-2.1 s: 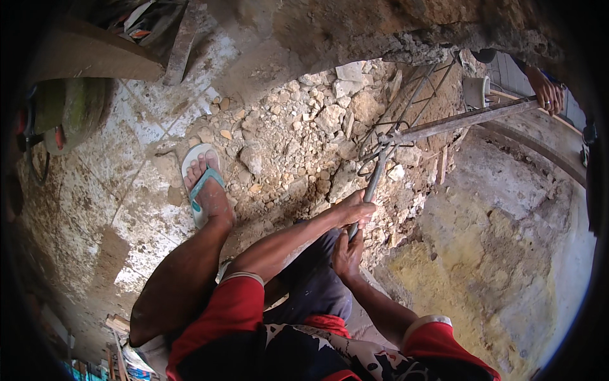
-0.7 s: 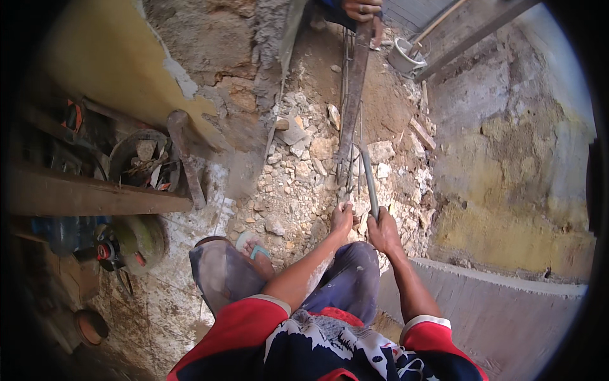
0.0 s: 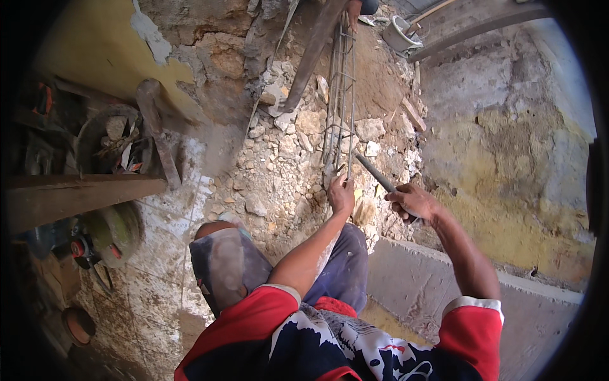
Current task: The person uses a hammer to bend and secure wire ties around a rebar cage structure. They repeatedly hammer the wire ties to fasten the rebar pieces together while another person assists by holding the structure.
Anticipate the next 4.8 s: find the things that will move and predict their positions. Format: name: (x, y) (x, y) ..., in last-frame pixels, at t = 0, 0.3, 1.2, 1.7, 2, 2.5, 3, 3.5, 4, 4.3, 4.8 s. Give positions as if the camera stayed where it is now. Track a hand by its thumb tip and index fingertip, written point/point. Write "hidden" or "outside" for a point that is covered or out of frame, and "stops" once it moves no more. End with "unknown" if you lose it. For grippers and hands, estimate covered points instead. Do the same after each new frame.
short grey metal pipe: (383, 181) (390, 175) (383, 188) (386, 191) (384, 194) (391, 195) (397, 186) (398, 183) (398, 186) (391, 186) (390, 187)
left hand: (351, 179)/(347, 176) (351, 179)/(347, 174) (351, 180)/(345, 176) (350, 184)/(347, 179) (349, 184)/(345, 179) (355, 182)/(351, 185) (383, 169)/(391, 174) (379, 168)/(391, 173) (375, 173)/(387, 182) (353, 184)/(343, 179) (347, 183)/(344, 181)
right hand: (391, 197)/(397, 208) (397, 189)/(406, 196) (390, 201)/(401, 213) (393, 203)/(403, 211) (391, 204)/(400, 216) (393, 203)/(402, 213) (402, 198)/(404, 204) (403, 194)/(406, 201) (405, 195)/(413, 204) (398, 197)/(407, 205) (398, 196)/(406, 203)

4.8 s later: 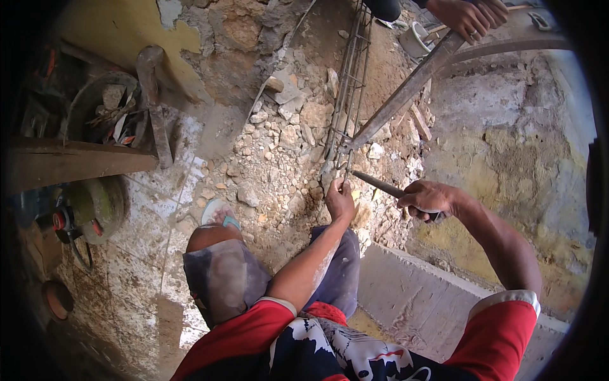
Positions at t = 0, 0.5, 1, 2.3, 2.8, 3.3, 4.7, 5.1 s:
short grey metal pipe: (394, 192) (397, 191) (405, 182) (395, 184) (393, 191) (394, 193) (393, 200) (382, 202)
left hand: (346, 182)/(343, 180) (351, 180)/(349, 179) (355, 176)/(352, 175) (348, 182)/(346, 180) (348, 182)/(346, 181) (351, 179)/(348, 179) (380, 172)/(392, 183) (385, 187)/(387, 192)
right hand: (400, 203)/(408, 211) (406, 202)/(414, 213) (413, 193)/(420, 203) (404, 193)/(413, 203) (400, 201)/(407, 213) (403, 206)/(410, 213) (394, 211)/(402, 226) (385, 219)/(389, 229)

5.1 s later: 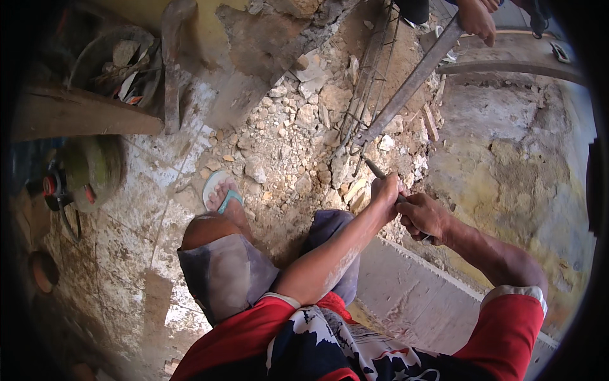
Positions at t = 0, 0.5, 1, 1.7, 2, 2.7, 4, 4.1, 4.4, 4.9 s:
short grey metal pipe: (396, 192) (389, 194) (386, 201) (372, 202) (362, 207) (350, 199) (363, 198) (366, 199) (375, 180) (381, 177)
left hand: (398, 179)/(399, 184) (393, 177)/(392, 185) (391, 182)/(386, 190) (380, 194)/(374, 200) (373, 200)/(368, 198) (363, 200)/(358, 198) (359, 173)/(354, 178) (355, 170)/(349, 174) (339, 151)/(321, 139) (331, 145)/(326, 148)
right hand: (399, 209)/(402, 219) (392, 210)/(393, 220) (386, 216)/(387, 224) (367, 228)/(369, 217) (359, 232)/(361, 220) (343, 229)/(351, 216) (361, 216)/(358, 217) (363, 216)/(358, 218) (371, 202)/(371, 201) (344, 166)/(350, 162)

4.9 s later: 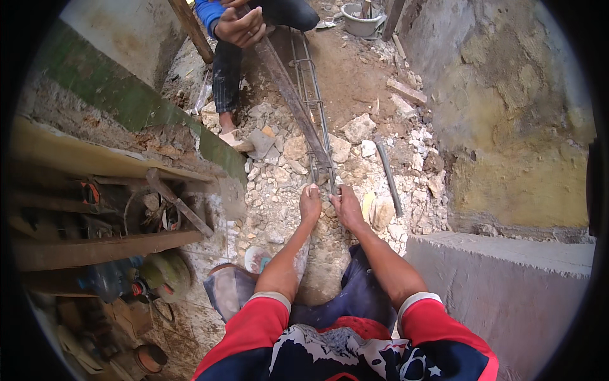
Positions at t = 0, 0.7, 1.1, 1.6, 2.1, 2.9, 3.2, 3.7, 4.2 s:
long steel rebar cage: (310, 95) (303, 92) (302, 94) (305, 96) (298, 95) (311, 93) (311, 92) (311, 91) (319, 91)
left hand: (314, 184)/(317, 188) (312, 180)/(318, 184) (310, 178)/(315, 182) (315, 173)/(316, 176) (298, 138)/(286, 138) (330, 131)/(312, 127) (331, 131)/(310, 126) (322, 130)/(305, 129) (325, 163)/(335, 168)
right hand: (333, 195)/(339, 187) (330, 186)/(334, 186) (328, 183)/(334, 181) (332, 177)/(338, 177) (326, 175)/(332, 173) (339, 171)/(341, 173) (340, 176)/(342, 170) (324, 174)/(329, 170) (333, 171)/(338, 175)

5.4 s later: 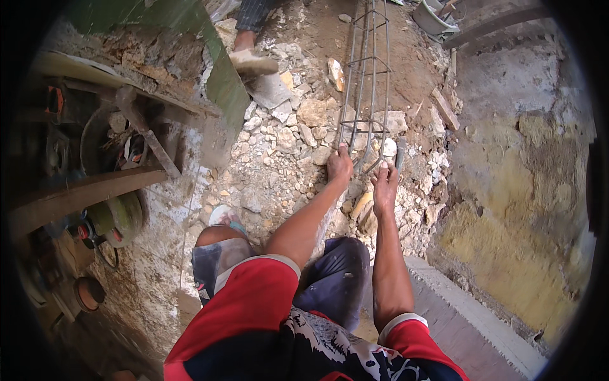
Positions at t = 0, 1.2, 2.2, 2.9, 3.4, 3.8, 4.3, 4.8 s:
long steel rebar cage: (368, 65) (351, 57) (358, 59) (347, 47) (393, 16) stops
left hand: (341, 144)/(339, 155) (316, 147)/(313, 149) (250, 266)/(252, 247) (235, 270)/(236, 262) (93, 273)/(78, 220) unknown
right hand: (384, 164)/(381, 166) (323, 158)/(348, 152) (335, 156)/(369, 147) (334, 168)/(363, 163) (400, 290)/(416, 281) (426, 270)/(429, 259) (373, 312)/(372, 305) (302, 344)/(298, 336)

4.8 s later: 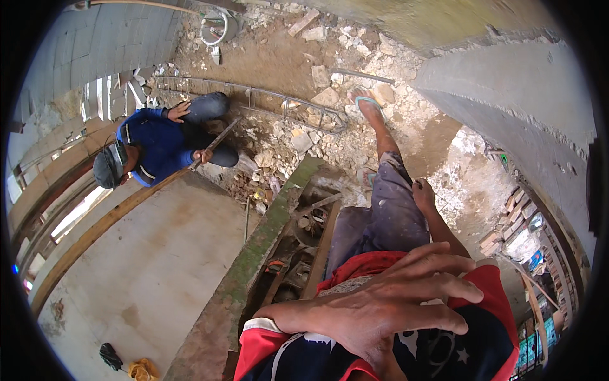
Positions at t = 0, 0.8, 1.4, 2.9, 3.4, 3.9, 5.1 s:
left hand: outside/(458, 324) outside/(443, 352) (378, 329)/(394, 278) (318, 247)/(318, 246) (318, 246)/(319, 246) (319, 245)/(319, 247) (336, 255)/(335, 253)
right hand: (414, 183)/(417, 180) (411, 181)/(413, 179) (413, 183)/(415, 181) (408, 181)/(410, 180) (409, 181)/(409, 179) (409, 181)/(410, 179) (409, 220)/(416, 208)

